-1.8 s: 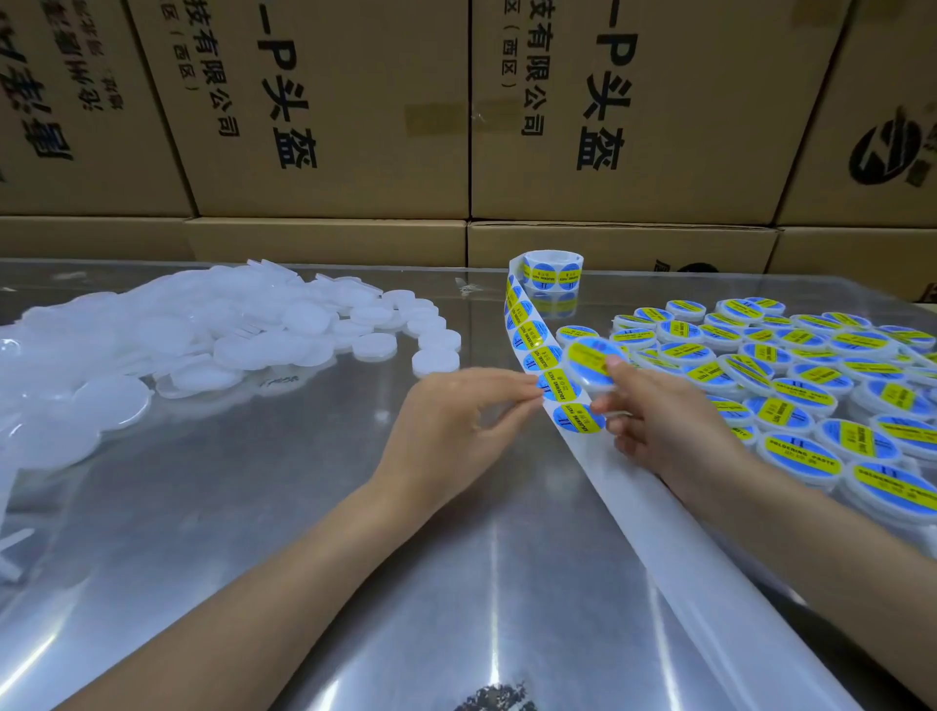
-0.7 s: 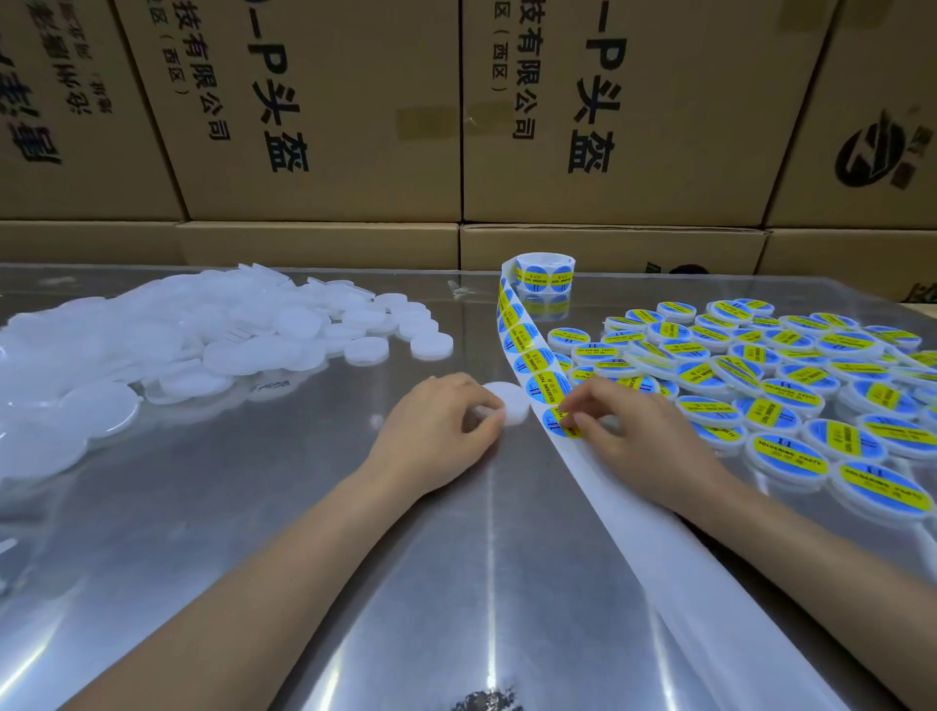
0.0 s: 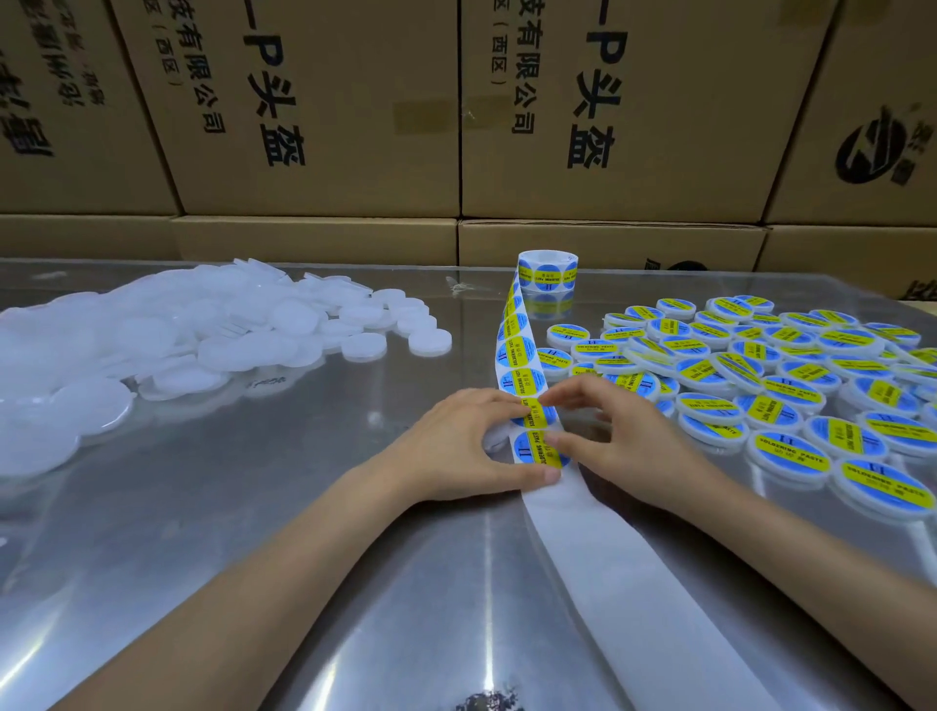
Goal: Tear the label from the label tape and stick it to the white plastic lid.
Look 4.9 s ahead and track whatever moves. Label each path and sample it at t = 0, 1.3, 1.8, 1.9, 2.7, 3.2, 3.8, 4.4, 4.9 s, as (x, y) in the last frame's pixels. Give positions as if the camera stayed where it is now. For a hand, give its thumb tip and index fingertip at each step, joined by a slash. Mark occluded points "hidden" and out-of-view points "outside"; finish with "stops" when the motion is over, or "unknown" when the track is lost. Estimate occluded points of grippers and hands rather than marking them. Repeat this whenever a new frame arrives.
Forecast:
label tape strip with roll: (539, 446) (576, 426) stops
white plastic lid: (496, 435) (496, 435) (509, 398) (518, 402) (538, 406) (543, 407) (548, 403) (580, 400) (658, 332)
round blue-yellow label: (539, 449) (572, 379) (544, 400) (545, 399) (544, 406) (544, 407) (550, 403) (583, 400) (658, 331)
left hand: (555, 472)/(549, 408) (545, 459)/(524, 373) (533, 433)/(514, 372) (545, 438)/(528, 371) (568, 446)/(545, 371) (574, 445)/(547, 374) (585, 436)/(549, 372) (587, 417)/(592, 371) (539, 400)/(553, 391)
right hand: (545, 435)/(539, 403) (592, 351)/(574, 367) (556, 380)/(545, 394) (559, 380)/(547, 392) (555, 383)/(542, 394) (550, 387)/(544, 395) (555, 367)/(571, 351) (586, 354)/(565, 413) (639, 339)/(627, 349)

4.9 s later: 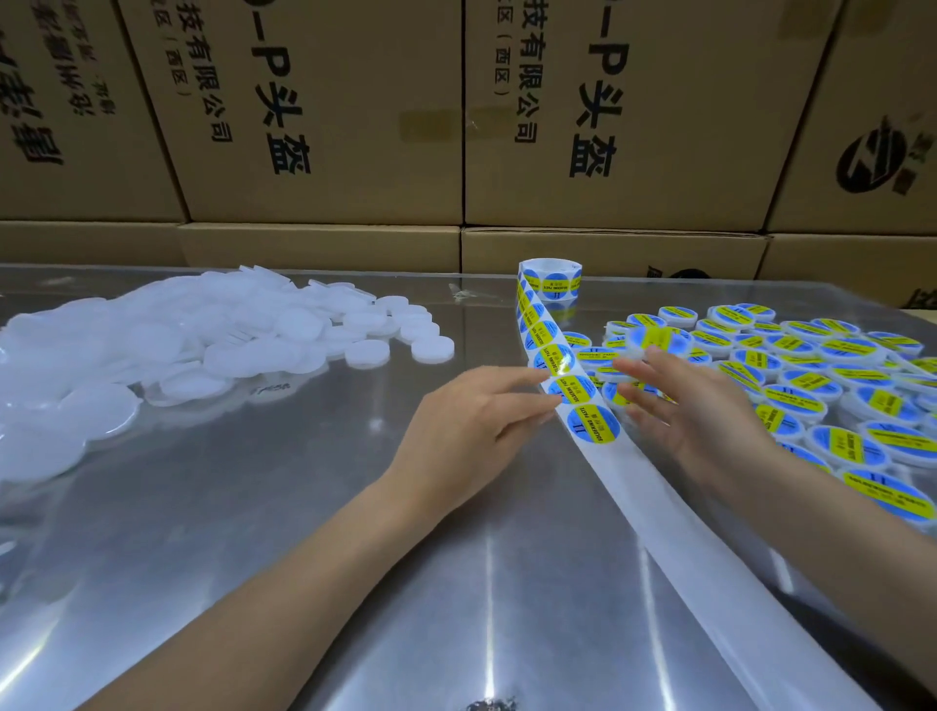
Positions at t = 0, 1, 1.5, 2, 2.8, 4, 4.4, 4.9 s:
label tape strip with roll: (593, 427) (566, 406) (559, 401) (569, 412) (552, 425) (544, 423) (582, 435) (582, 435)
white plastic lid: (419, 331) (441, 340) (450, 343) (492, 396) (504, 418) hidden (494, 420) (533, 404)
round blue-yellow label: (593, 424) (566, 404) (560, 402) (568, 412) (559, 435) (598, 369) (550, 378) (550, 392)
white plastic lid: (432, 349) (439, 344) (452, 360) (486, 426) hidden hidden hidden hidden
left hand: (541, 408)/(554, 400) (468, 342)/(434, 322) (471, 356)/(454, 361) (515, 419)/(504, 393) (528, 426)/(529, 390) (568, 476)/(549, 412) (519, 426)/(498, 375) (558, 440)/(544, 336)
right hand: (640, 348)/(628, 358) (570, 430)/(555, 422) (564, 426)/(548, 421) (567, 423)/(551, 411) (571, 431)/(551, 414) (642, 332)/(623, 405) (562, 379)/(563, 386) (570, 391)/(548, 393)

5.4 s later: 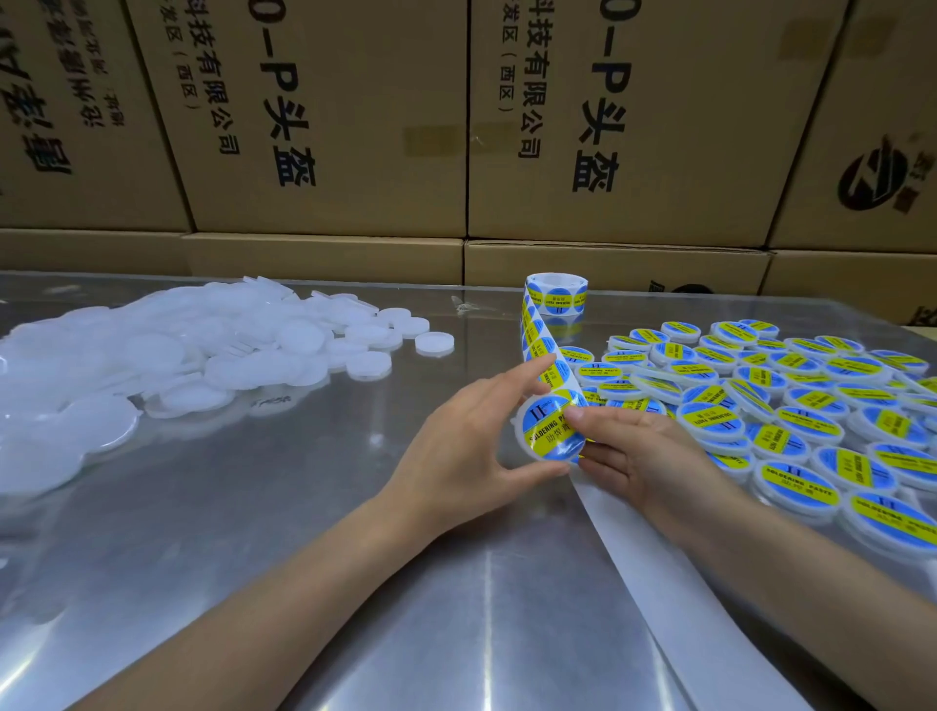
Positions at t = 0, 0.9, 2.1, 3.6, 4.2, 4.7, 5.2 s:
label tape strip with roll: (584, 466) (584, 466) (584, 466) (539, 470) (539, 469) (574, 456) (574, 456)
white plastic lid: (549, 427) (553, 419) (567, 416) hidden hidden hidden hidden
round blue-yellow label: (552, 427) (554, 419) (569, 416) hidden hidden hidden hidden
white plastic lid: hidden (417, 455) (417, 455) hidden hidden hidden (490, 439)
round blue-yellow label: hidden hidden hidden (541, 485) (544, 462) (563, 415) (565, 379)
left hand: (575, 466)/(555, 352) (592, 448)/(550, 353) (556, 436)/(572, 421) (558, 491)/(543, 421) (557, 474)/(551, 439) (532, 457)/(498, 380) (508, 441)/(520, 374)
right hand: (569, 413)/(549, 415) (560, 406)/(569, 403) (579, 390)/(575, 424) (544, 471)/(539, 430) (543, 454)/(550, 442) (604, 377)/(566, 404) (576, 391)/(572, 381)

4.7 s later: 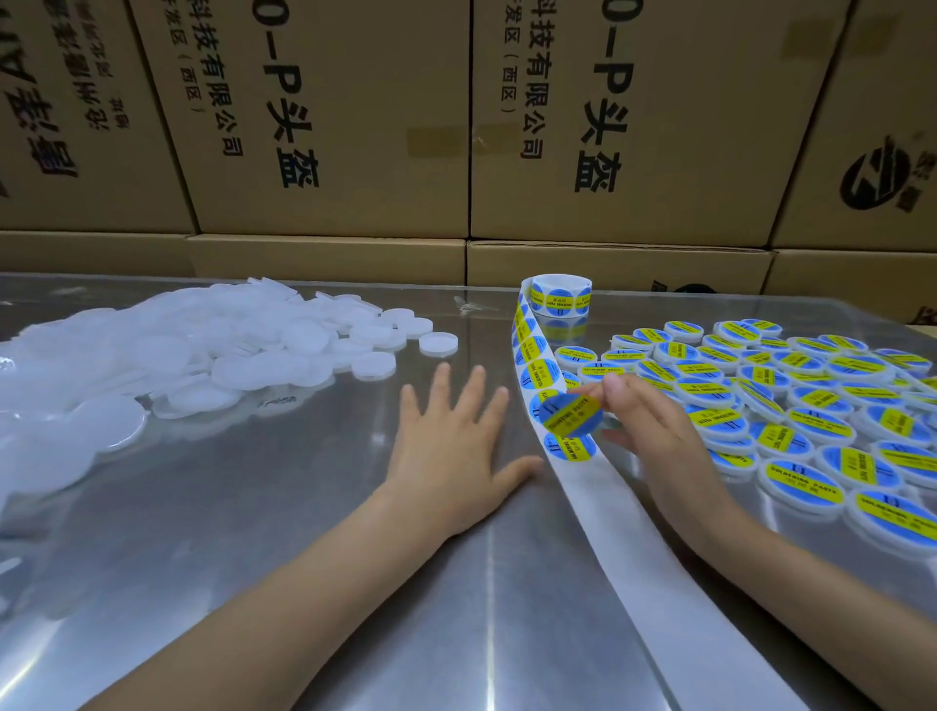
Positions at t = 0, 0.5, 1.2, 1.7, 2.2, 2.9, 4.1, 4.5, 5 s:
white plastic lid: hidden (497, 438) (549, 417) (533, 409) (550, 414) (555, 418) (551, 418) (561, 422) (586, 414)
round blue-yellow label: (570, 413) (571, 378) (580, 366) (584, 366) (557, 411) (559, 416) (553, 416) (561, 420) (587, 414)
left hand: (537, 456)/(502, 380) (513, 440)/(524, 374) (529, 444)/(541, 378) (558, 445)/(532, 374) (578, 452)/(547, 377) (585, 455)/(551, 383) (580, 449)/(540, 388) (590, 455)/(551, 382) (571, 433)/(594, 389)
right hand: (609, 376)/(571, 404) (581, 390)/(577, 380) (562, 417)/(589, 364) (610, 381)/(602, 369) (574, 405)/(558, 405) (571, 405)/(561, 412) (541, 429)/(578, 385) (563, 408)/(583, 443) (602, 374)/(599, 455)

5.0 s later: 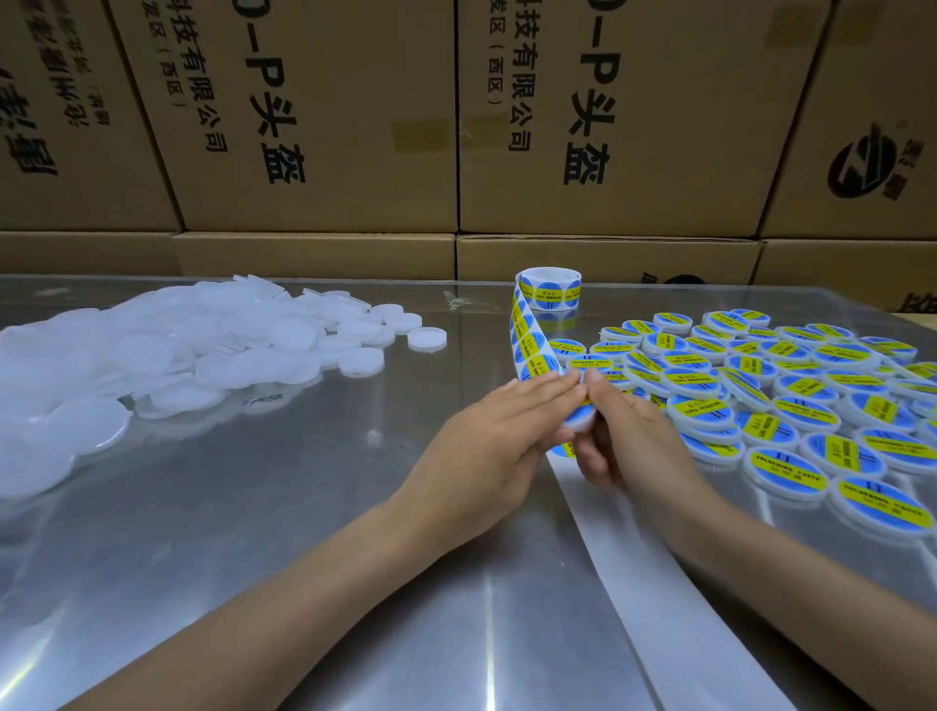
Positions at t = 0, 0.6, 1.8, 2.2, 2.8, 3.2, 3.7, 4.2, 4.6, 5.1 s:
label tape strip with roll: (571, 460) (571, 460) (522, 443) (522, 445) (528, 451) stops
white plastic lid: (568, 406) (579, 390) (628, 410) stops
round blue-yellow label: (570, 406) (579, 389) (628, 409) stops
white plastic lid: (360, 361) (360, 361) (360, 361) (360, 360) (469, 440) (479, 450) stops
round blue-yellow label: (567, 440) (567, 440) (529, 442) (526, 444) (530, 449) (533, 451) (537, 443) (532, 451) (532, 462) (548, 473)
left hand: (555, 426)/(577, 381) (528, 437)/(555, 398) (521, 428)/(504, 443) (410, 387)/(379, 354) (485, 433)/(467, 438) (534, 463)/(526, 401) (528, 466)/(516, 436) (523, 442)/(522, 448) (526, 457)/(522, 445) (542, 481)/(531, 452)
right hand: (586, 366)/(583, 447) (591, 371)/(586, 431) (541, 455)/(533, 444) (543, 445)/(536, 438) (533, 453)/(528, 420) (531, 459)/(528, 395) (534, 459)/(528, 412) (529, 456)/(521, 423) (531, 450)/(523, 432) (526, 426)/(539, 446)

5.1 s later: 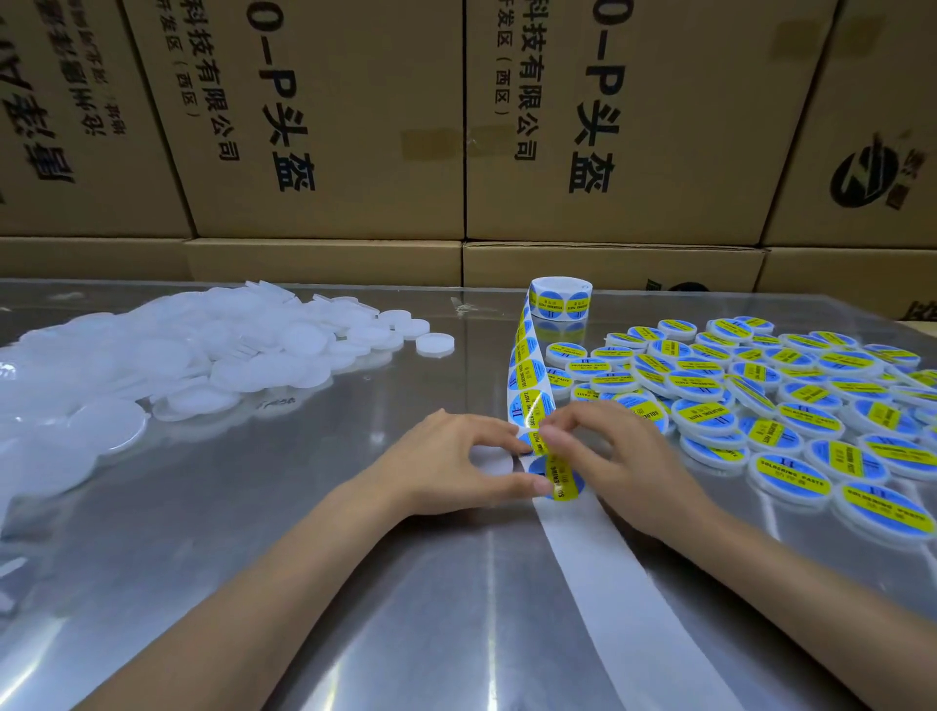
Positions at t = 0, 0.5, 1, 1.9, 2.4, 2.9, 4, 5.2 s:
label tape strip with roll: (543, 452) (560, 455) (560, 455) (560, 455) (560, 455) (560, 455) (560, 455) (571, 452)
white plastic lid: (490, 460) (480, 465) (522, 436) (539, 439) (538, 430) (564, 442) hidden hidden
round blue-yellow label: (558, 475) (554, 400) (544, 430) (541, 437) (540, 430) (566, 442) hidden hidden
left hand: (551, 484)/(539, 456) (515, 499)/(486, 428) (540, 474)/(521, 406) (567, 478)/(537, 408) (570, 462)/(534, 406) (592, 484)/(561, 404) (402, 402)/(376, 377) (386, 394)/(378, 378)
right hand: (536, 430)/(548, 449) (567, 395)/(564, 401) (562, 419)/(535, 422) (550, 423)/(537, 427) (540, 418)/(546, 410) (543, 395)/(562, 470) (622, 382)/(611, 388) (551, 443)/(558, 453)

